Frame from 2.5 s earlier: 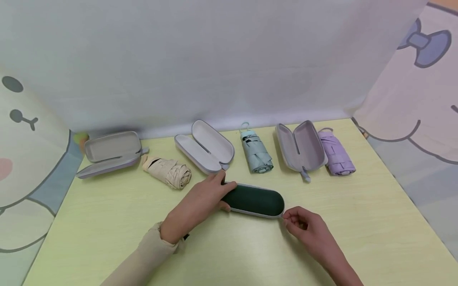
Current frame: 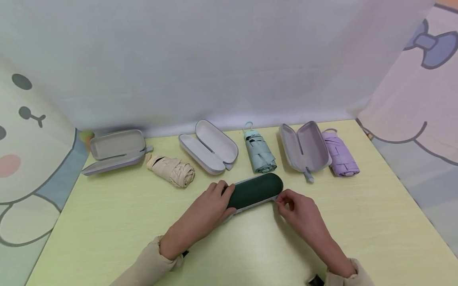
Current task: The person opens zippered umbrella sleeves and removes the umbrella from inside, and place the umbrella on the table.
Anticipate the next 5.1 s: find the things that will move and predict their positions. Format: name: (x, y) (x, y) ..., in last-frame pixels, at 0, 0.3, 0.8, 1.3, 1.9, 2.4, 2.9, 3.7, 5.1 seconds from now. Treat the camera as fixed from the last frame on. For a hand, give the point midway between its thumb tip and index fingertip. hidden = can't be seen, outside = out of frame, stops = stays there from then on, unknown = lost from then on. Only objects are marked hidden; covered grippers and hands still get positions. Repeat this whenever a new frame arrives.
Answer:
dark green zippered umbrella case: (250, 194) (250, 194) (250, 194) (250, 194) (249, 194) (250, 194) (250, 194) (250, 194) (260, 206)
left hand: (234, 200) (234, 201) (235, 200) (234, 199) (234, 200) (234, 200) (235, 200) (238, 205) (258, 259)
right hand: (280, 207) (274, 209) (269, 211) (262, 214) (255, 217) (252, 218) (249, 218) (262, 204) (262, 199)

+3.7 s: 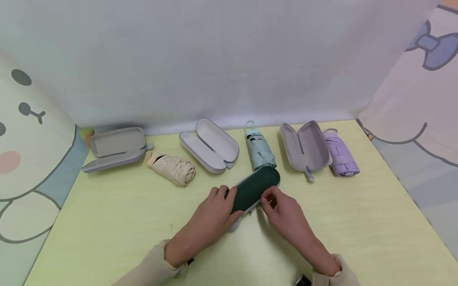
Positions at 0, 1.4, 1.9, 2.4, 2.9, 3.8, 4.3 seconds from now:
dark green zippered umbrella case: (251, 193) (261, 205) (266, 204) (268, 204) stops
left hand: (239, 203) (259, 258) (255, 255) (254, 240) (265, 217) stops
right hand: (263, 203) (263, 199) (268, 194) (280, 190) stops

